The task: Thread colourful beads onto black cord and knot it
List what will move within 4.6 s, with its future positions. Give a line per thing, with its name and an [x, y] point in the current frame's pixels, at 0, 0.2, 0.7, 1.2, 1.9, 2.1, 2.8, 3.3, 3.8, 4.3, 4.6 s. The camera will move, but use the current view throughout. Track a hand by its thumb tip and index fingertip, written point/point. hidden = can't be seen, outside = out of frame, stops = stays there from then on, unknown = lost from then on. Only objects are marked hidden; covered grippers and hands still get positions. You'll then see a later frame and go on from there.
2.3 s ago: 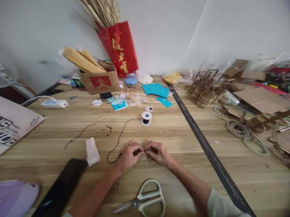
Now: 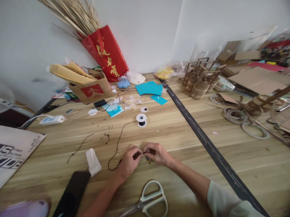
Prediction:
small bead: [144, 153] [144, 153] [143, 152] [136, 154] [135, 155] [132, 155] hidden hidden hidden hidden hidden
left hand: [141, 154]/[143, 156] [141, 154]/[142, 156] [141, 154]/[142, 155] [143, 154]/[143, 151] [135, 155]/[137, 156] [128, 156]/[132, 155] [142, 155]/[144, 144] [143, 155]/[144, 156] [142, 154]/[143, 156] [143, 155]/[143, 157] [138, 151]/[139, 153]

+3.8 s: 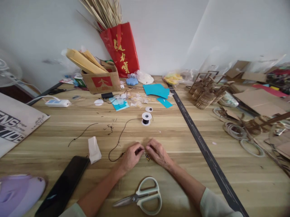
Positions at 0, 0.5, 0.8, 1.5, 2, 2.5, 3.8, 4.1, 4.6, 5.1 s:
left hand: [143, 150]/[144, 152] [143, 151]/[144, 153] [140, 146]/[141, 148] [140, 144]/[141, 146] [140, 146]/[142, 147] [142, 147]/[142, 149] stops
right hand: [147, 147]/[148, 151] [146, 148]/[148, 154] [144, 153]/[146, 153] [143, 155]/[143, 157] [146, 153]/[145, 154] [150, 154]/[149, 156] [151, 155]/[149, 156] [149, 153]/[145, 156] [147, 152]/[145, 155] [148, 151]/[147, 150]

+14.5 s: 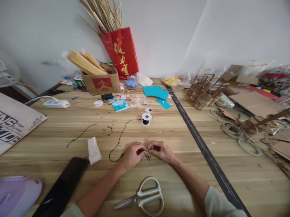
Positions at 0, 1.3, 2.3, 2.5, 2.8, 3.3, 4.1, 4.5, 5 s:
small bead: [147, 151] [137, 148] hidden hidden hidden hidden hidden hidden hidden
left hand: [145, 151]/[146, 153] [134, 149]/[142, 142] [144, 150]/[146, 152] [143, 147]/[144, 149] stops
right hand: [148, 151]/[149, 152] [149, 149]/[150, 150] [148, 151]/[149, 151] [149, 153]/[149, 153] [149, 157]/[150, 157] [145, 165]/[144, 158] [145, 157]/[145, 156] [148, 151]/[147, 153] [148, 158]/[146, 158]

